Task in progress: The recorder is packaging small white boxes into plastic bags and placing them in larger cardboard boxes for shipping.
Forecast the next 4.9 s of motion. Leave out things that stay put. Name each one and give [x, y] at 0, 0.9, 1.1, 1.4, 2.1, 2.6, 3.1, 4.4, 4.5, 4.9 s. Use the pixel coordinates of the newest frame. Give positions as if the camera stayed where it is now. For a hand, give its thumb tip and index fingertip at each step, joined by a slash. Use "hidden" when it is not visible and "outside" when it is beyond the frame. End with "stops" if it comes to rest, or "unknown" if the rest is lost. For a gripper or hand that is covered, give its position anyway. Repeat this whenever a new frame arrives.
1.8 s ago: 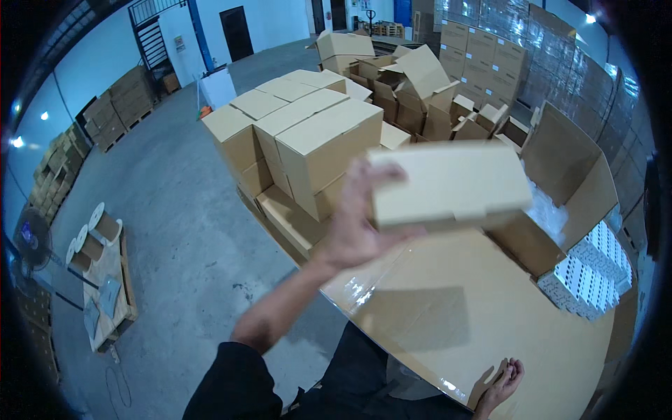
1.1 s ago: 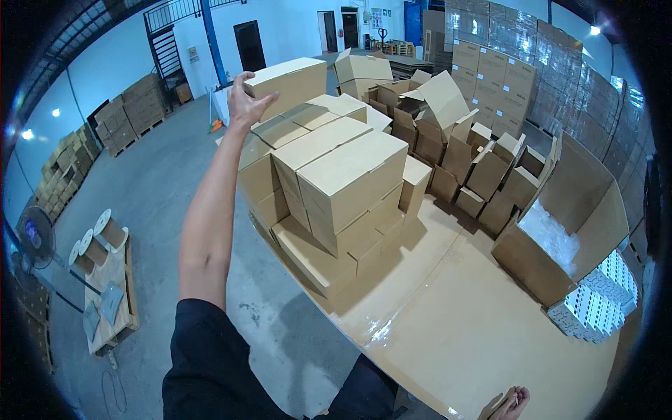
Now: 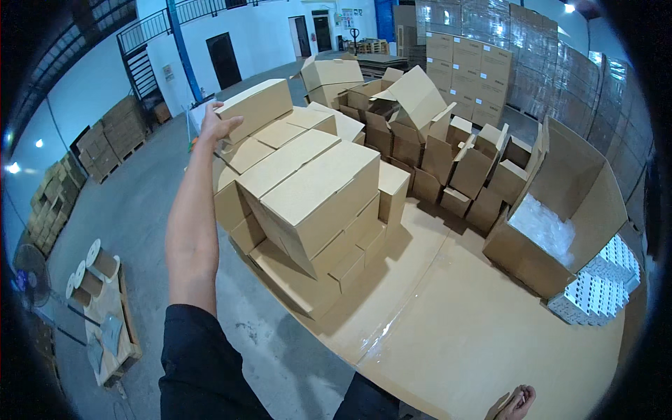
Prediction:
closed brown cardboard box: [254, 107] [234, 112] [232, 116] stops
open brown cardboard box with lid flap: [412, 99] [412, 99] [412, 99] [412, 99] [412, 99] [412, 99] [412, 99] [506, 270] [472, 312] [467, 337]
left hand: [240, 119]/[221, 106] [219, 123]/[202, 110] [217, 127]/[200, 113] [219, 129]/[201, 115] [219, 128]/[205, 115] [288, 80]/[280, 70] [383, 85]/[364, 86] [410, 196]/[429, 176] [413, 234]/[432, 222] [458, 271]/[460, 266]
right hand: [521, 390]/[524, 388] [521, 389]/[523, 387] [521, 388]/[524, 387] [521, 389]/[525, 387] [522, 393]/[526, 386] [515, 393]/[519, 387] [509, 395]/[514, 392] [523, 372]/[534, 358] [529, 359]/[542, 341] [476, 356]/[491, 337]

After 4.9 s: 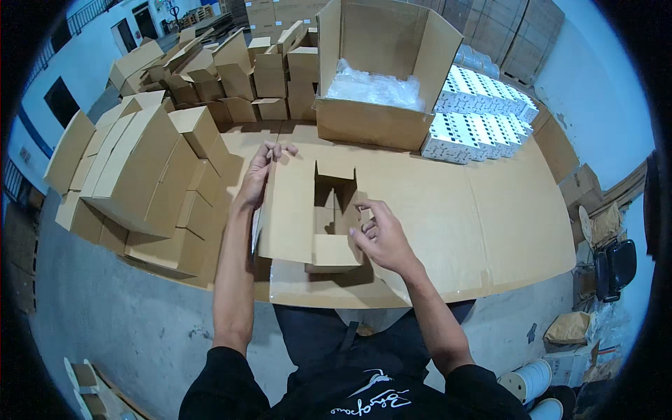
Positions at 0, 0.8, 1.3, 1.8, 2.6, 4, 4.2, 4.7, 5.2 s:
open brown cardboard box with lid flap: [323, 217] [317, 210] [312, 207] [290, 171] [296, 155] stops
small white product box: hidden hidden hidden hidden hidden [507, 145] [510, 147] [504, 175] [413, 171]
left hand: [283, 163]/[280, 158] [328, 273]/[332, 237] [322, 288]/[317, 287] [317, 229]/[283, 227] [318, 200]/[278, 195] [416, 233]/[421, 218] [416, 233]/[421, 219] [418, 227]/[423, 215] [390, 170]/[398, 177]
right hand: [354, 231]/[358, 206] [343, 165]/[348, 165] [338, 159]/[341, 159] [322, 121]/[324, 122] [326, 116]/[335, 121] [503, 156]/[509, 142] [508, 157]/[512, 145] [508, 180]/[512, 173] [418, 184]/[423, 169]

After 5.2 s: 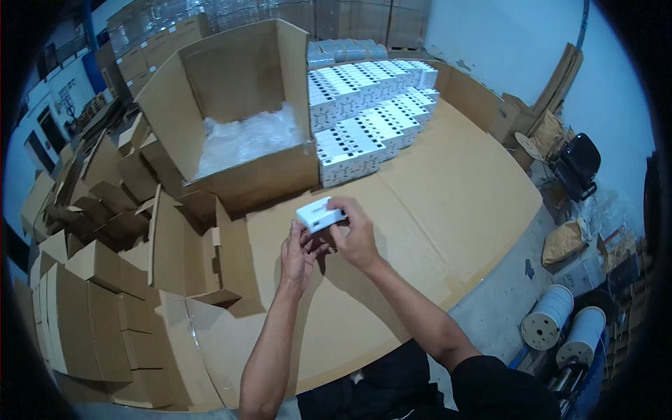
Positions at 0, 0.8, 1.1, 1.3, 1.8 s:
small white product box: [321, 214] [293, 229] stops
left hand: [297, 223]/[311, 223] [288, 245]/[277, 230] [282, 233]/[270, 222] [255, 227]/[252, 217] [221, 131]/[223, 120]
right hand: [334, 223]/[332, 206] [317, 232]/[319, 220] [320, 234]/[321, 218] [331, 242]/[327, 219] [333, 244]/[327, 228]

